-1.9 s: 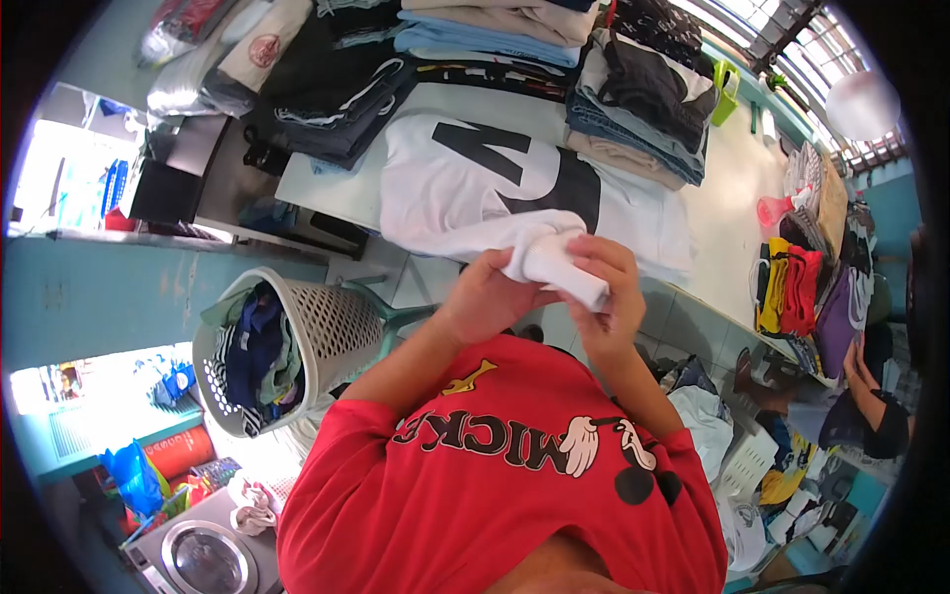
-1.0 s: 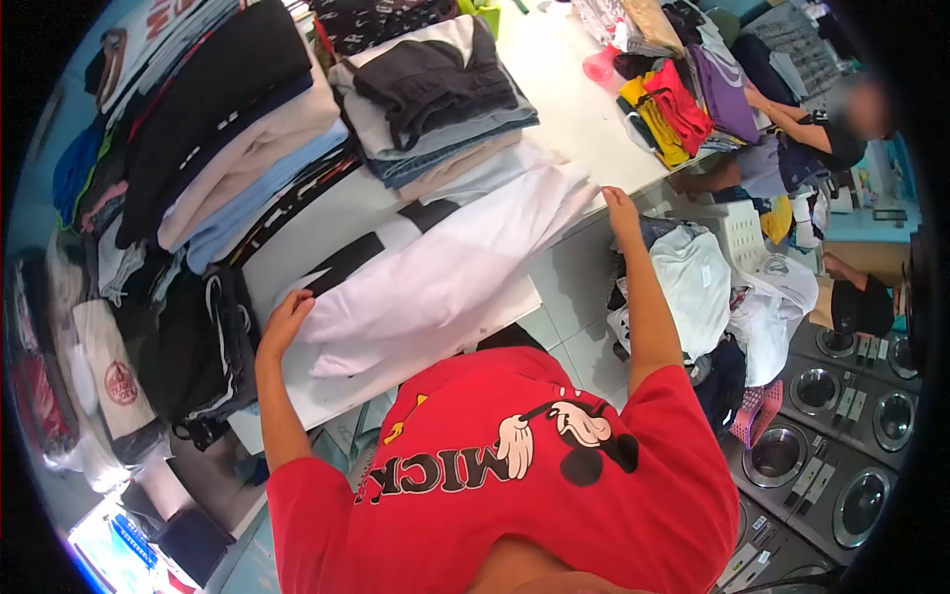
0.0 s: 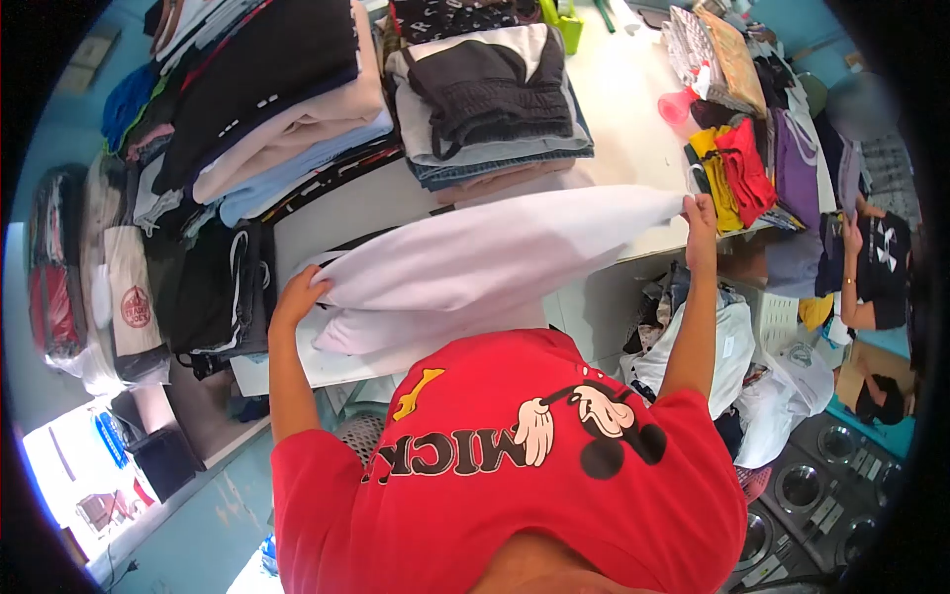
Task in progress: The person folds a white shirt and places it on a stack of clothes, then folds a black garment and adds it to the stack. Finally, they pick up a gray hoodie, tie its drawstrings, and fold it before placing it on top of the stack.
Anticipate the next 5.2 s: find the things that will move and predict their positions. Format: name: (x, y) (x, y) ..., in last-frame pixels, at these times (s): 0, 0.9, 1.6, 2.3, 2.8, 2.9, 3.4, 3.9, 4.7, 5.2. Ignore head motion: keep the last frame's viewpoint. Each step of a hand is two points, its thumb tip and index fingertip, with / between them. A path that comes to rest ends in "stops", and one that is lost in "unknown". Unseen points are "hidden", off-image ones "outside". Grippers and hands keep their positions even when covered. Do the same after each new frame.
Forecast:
white sweatshirt with black print: (482, 261) (442, 268) (463, 253) (465, 249) (501, 247) (498, 249) (527, 234) (514, 233) (510, 233) (489, 253)
left hand: (329, 281)/(320, 275) (279, 299)/(267, 275) (298, 277)/(293, 276) (385, 249)/(382, 225) (421, 258)/(404, 229) (471, 250)/(464, 216) (604, 236)/(621, 220) (598, 213)/(598, 204) (600, 227)/(608, 210) (467, 287)/(448, 250)
right hand: (688, 197)/(685, 199) (640, 189)/(639, 205) (662, 177)/(663, 181) (600, 191)/(616, 172) (653, 218)/(659, 210) (654, 221)/(660, 222) (654, 213)/(661, 218) (623, 231)/(619, 234) (628, 222)/(620, 227) (612, 248)/(613, 255)

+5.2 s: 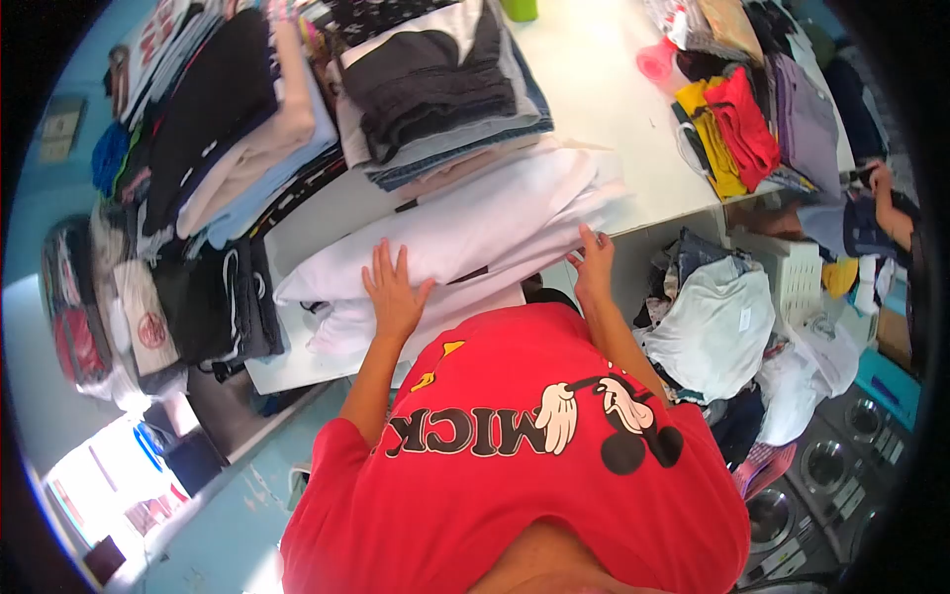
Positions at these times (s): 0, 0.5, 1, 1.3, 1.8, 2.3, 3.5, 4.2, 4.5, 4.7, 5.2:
white sweatshirt with black print: (453, 245) (430, 258) (419, 254) (403, 261) (348, 297) (333, 313) (331, 317) (336, 311) (329, 321) (344, 312) (320, 323)
left hand: (434, 282)/(409, 248) (417, 303)/(401, 271) (426, 320)/(415, 278) (440, 318)/(425, 280) (423, 315)/(423, 296) (332, 371)/(328, 367) (366, 335)/(345, 317) (374, 326)/(363, 305) (343, 375)/(331, 367) (319, 367)/(320, 364) (310, 351)/(296, 343)
right hand: (587, 227)/(596, 232) (534, 212)/(554, 218) (535, 223)/(559, 207) (453, 258)/(476, 226) (357, 345)/(336, 325) (355, 307)/(329, 292) (324, 337)/(313, 344) (324, 333)/(309, 337) (325, 339)/(309, 335) (328, 345)/(314, 334) (314, 350)/(313, 337)

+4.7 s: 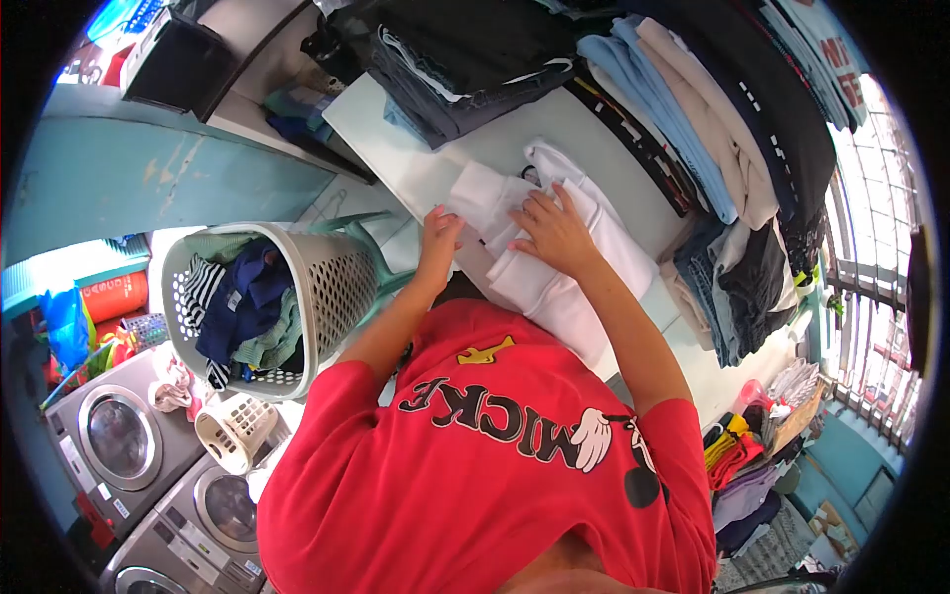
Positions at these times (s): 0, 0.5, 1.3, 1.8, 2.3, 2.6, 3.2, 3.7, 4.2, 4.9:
white sweatshirt with black print: (564, 252) (571, 247) (581, 243) (582, 253) (614, 266) (596, 261) (562, 252) (563, 257) (571, 256) (564, 270)
left hand: (458, 221)/(446, 210) (496, 216)/(495, 190) (510, 225)/(508, 198) (556, 256)/(524, 207) (616, 255)/(601, 227) (597, 249)/(588, 215) (511, 217)/(504, 193) (502, 229)/(493, 206) (525, 227)/(515, 188) (493, 251)/(490, 239)
right hand: (516, 242)/(519, 216) (543, 252)/(561, 248) (545, 252)/(561, 247) (598, 208)/(590, 204) (520, 331)/(524, 296) (556, 287)/(579, 268) (568, 294)/(590, 273) (575, 372)/(569, 351) (592, 273)/(617, 244) (622, 300)/(625, 287)

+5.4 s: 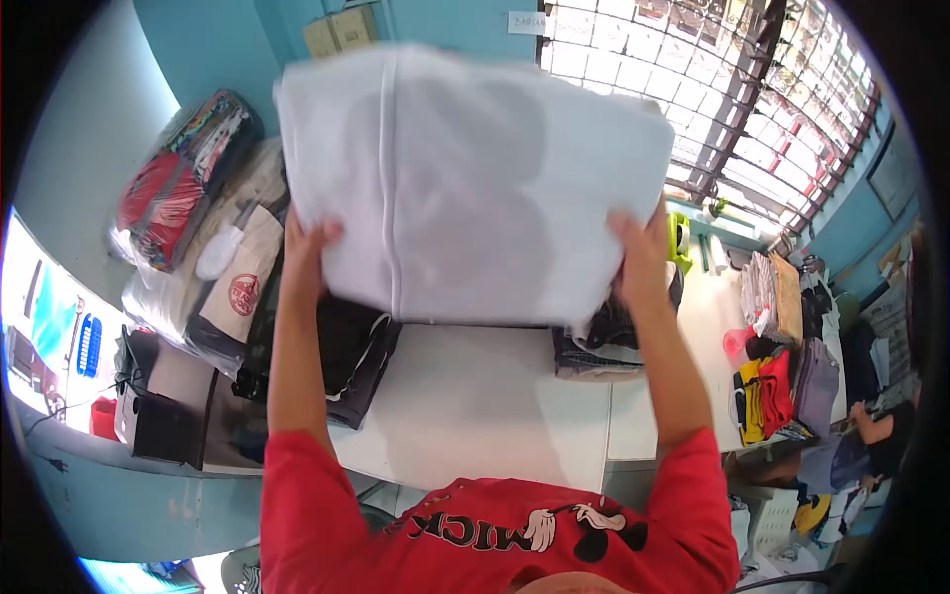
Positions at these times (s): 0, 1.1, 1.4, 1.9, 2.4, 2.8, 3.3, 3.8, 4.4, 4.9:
white sweatshirt with black print: (472, 190) (494, 192) (484, 183) stops
left hand: (338, 233)/(318, 195) (419, 174)/(417, 182) (441, 138)/(422, 106) (478, 181)/(465, 152) (241, 105)/(273, 26) (133, 492)/(64, 377) unknown
right hand: (605, 223)/(625, 182) (569, 168)/(580, 173) (565, 144)/(595, 121) (536, 171)/(544, 148) (535, 361)/(528, 353) (529, 453)/(524, 449) (551, 502)/(542, 499) (518, 561)/(509, 560) unknown

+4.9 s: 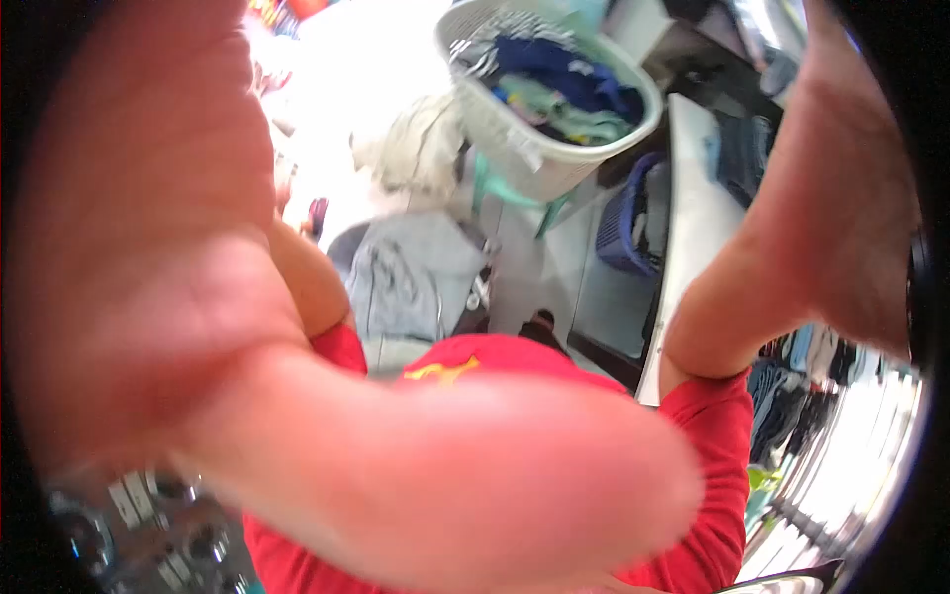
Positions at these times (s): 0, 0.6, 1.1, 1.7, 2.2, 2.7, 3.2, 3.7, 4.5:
gray hoodie: (413, 276) (413, 276) (400, 267) (365, 221) (319, 146) (601, 312) (651, 294) (667, 245) (622, 227)

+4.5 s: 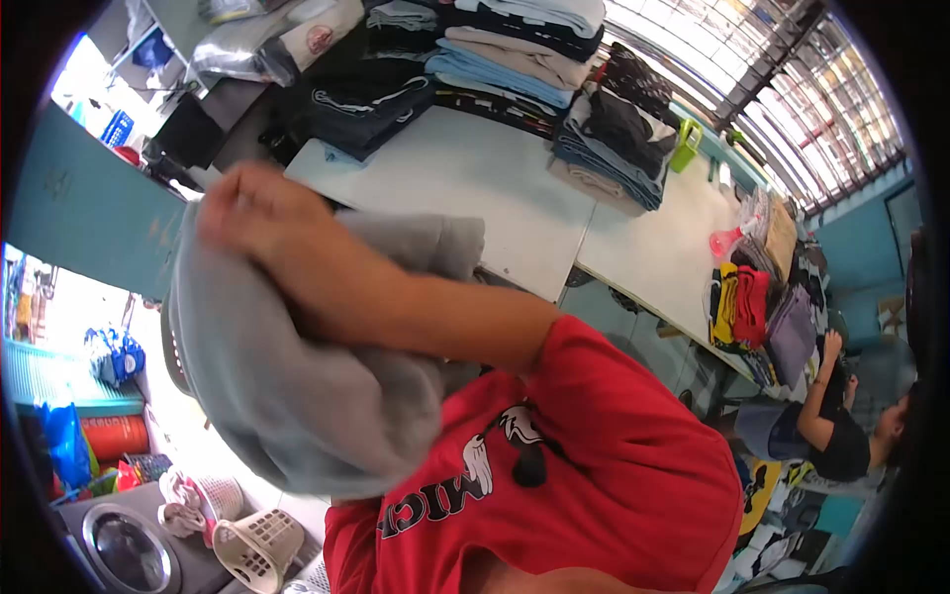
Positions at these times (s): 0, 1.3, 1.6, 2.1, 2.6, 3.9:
gray hoodie: (312, 371) (514, 222) (489, 216) (469, 199) stops
stack of folded black and dark gray shorts: (364, 107) (364, 107) (364, 107) (364, 107) (366, 111) (343, 181)
left hand: (378, 353)/(378, 316) (464, 161)/(475, 171) (402, 166)/(405, 167) (361, 134)/(362, 130) (315, 138)/(321, 154) (294, 206)/(307, 197)
right hand: (218, 213)/(215, 206) (518, 199)/(502, 209) (521, 186)/(512, 191) (532, 171)/(530, 169) (443, 67)/(439, 62) (355, 78)/(357, 90)

